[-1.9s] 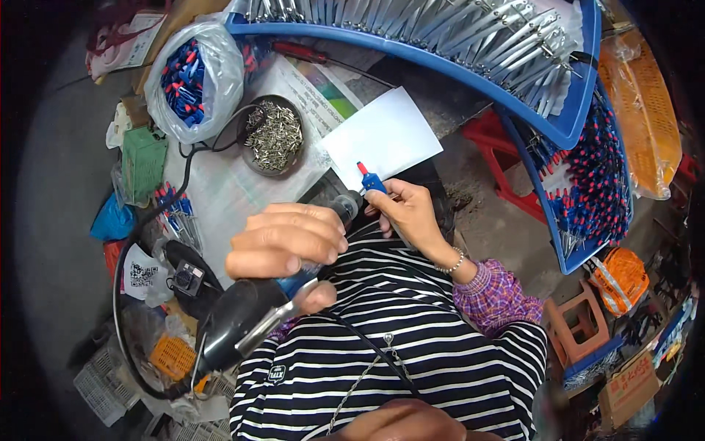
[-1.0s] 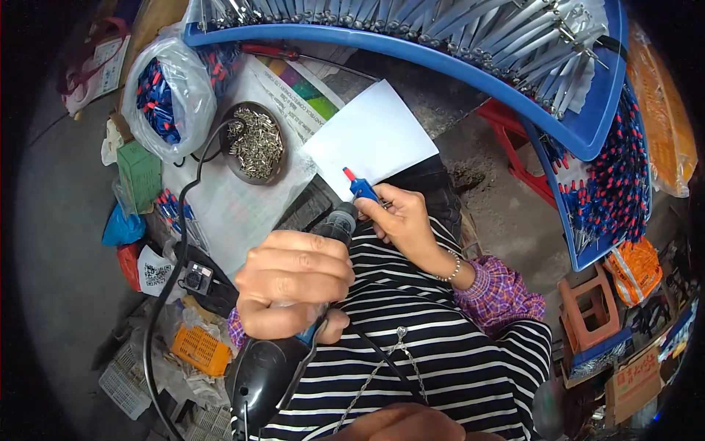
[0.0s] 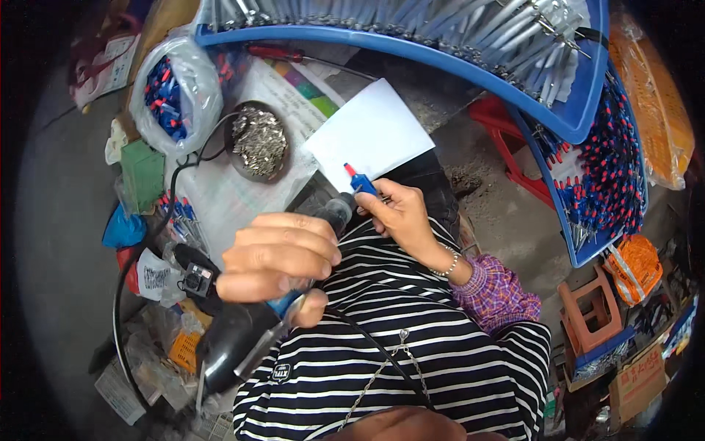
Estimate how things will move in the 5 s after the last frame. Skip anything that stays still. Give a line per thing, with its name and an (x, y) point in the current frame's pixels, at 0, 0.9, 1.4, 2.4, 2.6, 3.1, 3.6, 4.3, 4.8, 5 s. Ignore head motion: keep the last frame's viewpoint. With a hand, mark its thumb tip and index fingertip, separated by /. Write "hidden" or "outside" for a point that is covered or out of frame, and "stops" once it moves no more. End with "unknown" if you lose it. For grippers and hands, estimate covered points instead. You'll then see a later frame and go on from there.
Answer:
black and blue corded electric screwdriver: (275, 300) (287, 295) (228, 290) (248, 274) (242, 277) (286, 265) (269, 281) (267, 285) (229, 300) (235, 295)
metal drawing compass with blue and red head: (366, 190) (353, 187) (465, 171) (548, 127) hidden hidden hidden hidden hidden hidden
metal drawing compass with blue and red head: hidden hidden hidden hidden hidden hidden (197, 216) (158, 222) (392, 179) (407, 206)
left hand: (329, 316)/(276, 282) (338, 310)/(289, 278) (230, 308)/(202, 277) (265, 285)/(244, 253) (265, 283)/(242, 254) (323, 293)/(298, 272) (291, 305)/(279, 287) (291, 304)/(274, 292) (263, 315)/(245, 284) (269, 318)/(252, 276)
right hand: (358, 197)/(358, 203) (342, 194)/(347, 202) (467, 188)/(466, 171) (562, 132)/(567, 126) (582, 143)/(584, 132) (275, 183)/(228, 183) (190, 194)/(181, 197) (145, 215)/(137, 199) (413, 128)/(389, 115) (396, 183)/(384, 177)

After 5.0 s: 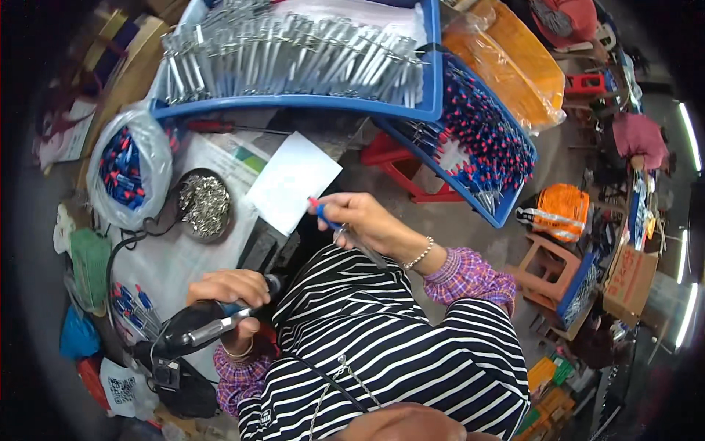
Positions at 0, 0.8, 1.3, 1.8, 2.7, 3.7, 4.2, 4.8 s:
black and blue corded electric screwdriver: (218, 316) (246, 302) (273, 284) (275, 279) (259, 281) (291, 255) (277, 254) (214, 303)
metal drawing compass with blue and red head: (339, 226) (306, 220) (303, 222) (303, 222) (301, 221) (296, 223) (295, 221) (401, 193)
left hand: (256, 329)/(230, 297) (303, 308)/(252, 270) (324, 277)/(286, 260) (328, 264)/(290, 249) (309, 278)/(260, 256) (336, 262)/(298, 243) (320, 254)/(277, 232) (214, 331)/(181, 300)
right hand: (326, 208)/(315, 210) (301, 225)/(302, 232) (299, 229)/(300, 236) (299, 228)/(299, 236) (297, 226)/(297, 233) (293, 230)/(293, 239) (292, 225)/(291, 236) (400, 203)/(399, 189)

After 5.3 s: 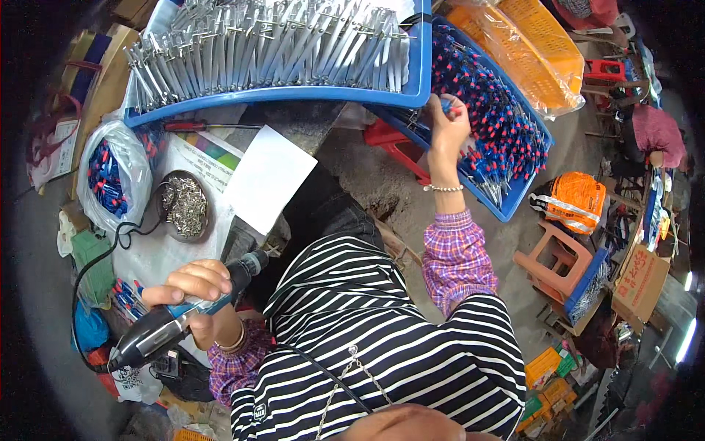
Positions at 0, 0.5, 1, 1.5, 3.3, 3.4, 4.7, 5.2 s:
black and blue corded electric screwdriver: (189, 309) (190, 301) (214, 320) (226, 332) (193, 306) (194, 306) (220, 291) (205, 300)
metal drawing compass with blue and red head: (147, 302) (147, 302) (147, 302) (148, 310) (296, 221) (294, 222) (283, 217) (280, 217)
left hand: (202, 327)/(175, 296) (209, 315)/(182, 284) (253, 324)/(222, 305) (248, 341)/(231, 333) (238, 316)/(197, 282) (243, 315)/(199, 281) (271, 280)/(222, 268) (257, 300)/(202, 279)
right hand: (430, 95)/(440, 97) (456, 127)/(459, 121) (301, 174)/(249, 171) (146, 274)/(141, 279) (278, 224)/(281, 231) (281, 223)/(283, 230) (279, 227)/(280, 235) (276, 225)/(281, 237)

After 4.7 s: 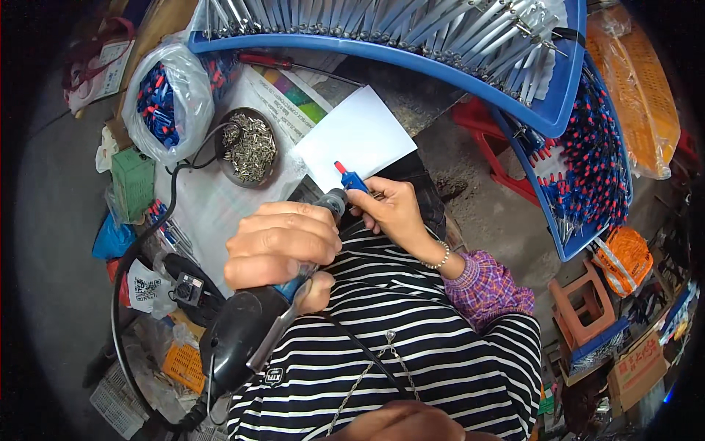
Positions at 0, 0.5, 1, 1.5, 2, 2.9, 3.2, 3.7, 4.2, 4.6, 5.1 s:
black and blue corded electric screwdriver: (281, 287) (259, 290) (301, 286) (285, 277) (244, 270) (245, 257) (245, 255) (238, 264) (262, 284) (256, 282) (248, 278)
metal drawing compass with blue and red head: (358, 186) (355, 185) (349, 186) (348, 183) (368, 187) (567, 228) hidden hidden hidden hidden hidden
left hand: (341, 283)/(289, 266) (320, 299)/(261, 267) (356, 289)/(315, 272) (341, 275)/(296, 249) (237, 307)/(210, 262) (241, 274)/(227, 238) (248, 269)/(235, 233) (256, 277)/(239, 239) (295, 304)/(275, 283) (277, 308)/(267, 289) (268, 301)/(258, 286)
right hand: (350, 195)/(349, 202) (348, 193)/(349, 205) (343, 194)/(343, 201) (342, 191)/(342, 201) (364, 196)/(362, 196) (556, 223)/(564, 213) (556, 219)/(563, 208) (578, 220)/(584, 209) (178, 200)/(143, 211) (163, 201)/(157, 210) (180, 219)/(173, 216)

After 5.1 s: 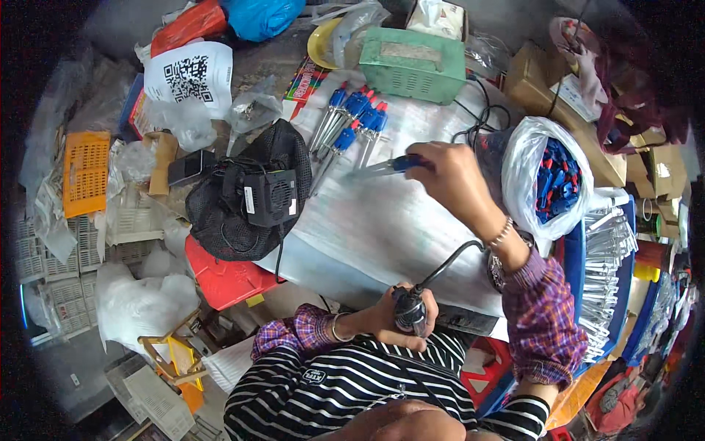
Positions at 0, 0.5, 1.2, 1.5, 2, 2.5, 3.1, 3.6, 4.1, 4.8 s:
black and blue corded electric screwdriver: (409, 310) (448, 344) (535, 356) (538, 363) (535, 378) (536, 382) (535, 381) (532, 385) stops
metal drawing compass with blue and red head: (391, 166) (561, 341) (511, 357) (486, 336) (484, 332) stops
left hand: (423, 351)/(423, 331) (452, 380)/(469, 353) (525, 379)/(536, 341) (523, 384)/(542, 350) (518, 400)/(543, 372) (518, 405)/(545, 379) (518, 405)/(541, 379) (521, 403)/(534, 389) (522, 396)/(535, 383) (517, 402)/(540, 383)
right hand: (414, 176)/(411, 159) (581, 357)/(592, 330) (520, 355)/(514, 339) (487, 336)/(478, 334) stops

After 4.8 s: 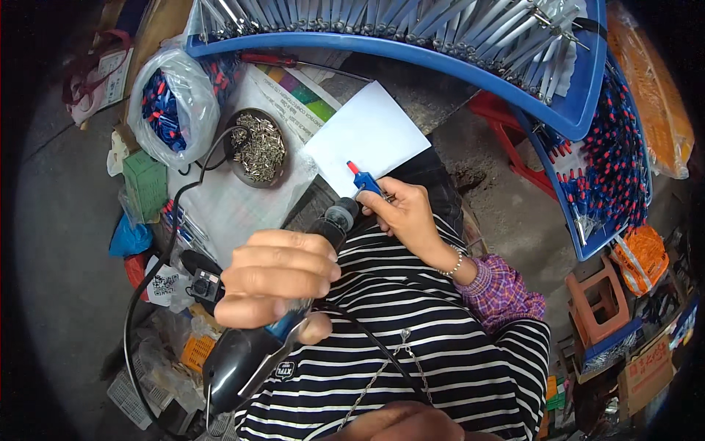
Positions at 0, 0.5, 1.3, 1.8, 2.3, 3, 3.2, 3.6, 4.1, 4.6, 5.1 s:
black and blue corded electric screwdriver: (281, 311) (308, 304) (309, 295) (275, 301) (240, 297) (246, 285) (253, 281) (255, 281) (277, 282) (278, 274) (281, 276)
metal drawing compass with blue and red head: (370, 187) (370, 188) (365, 186) (368, 187) (592, 180) (573, 116) hidden hidden hidden hidden hidden
metal drawing compass with blue and red head: hidden hidden hidden hidden hidden hidden hidden hidden (174, 285) (198, 245) (167, 265)
left hand: (340, 321)/(280, 301) (372, 303)/(319, 294) (364, 297)/(313, 279) (304, 320)/(262, 284) (256, 317)/(223, 283) (275, 302)/(242, 264) (275, 296)/(250, 262) (306, 291)/(274, 266) (298, 304)/(288, 289) (293, 290)/(282, 275) (301, 304)/(286, 275)
right hand: (363, 198)/(362, 201) (364, 195)/(361, 198) (359, 196)/(358, 198) (363, 191)/(367, 203) (604, 174)/(603, 164) (577, 121)/(584, 118) (581, 131)/(584, 127) (595, 145)/(593, 128) (184, 237)/(169, 241) (193, 218)/(192, 222) (178, 227)/(169, 231)

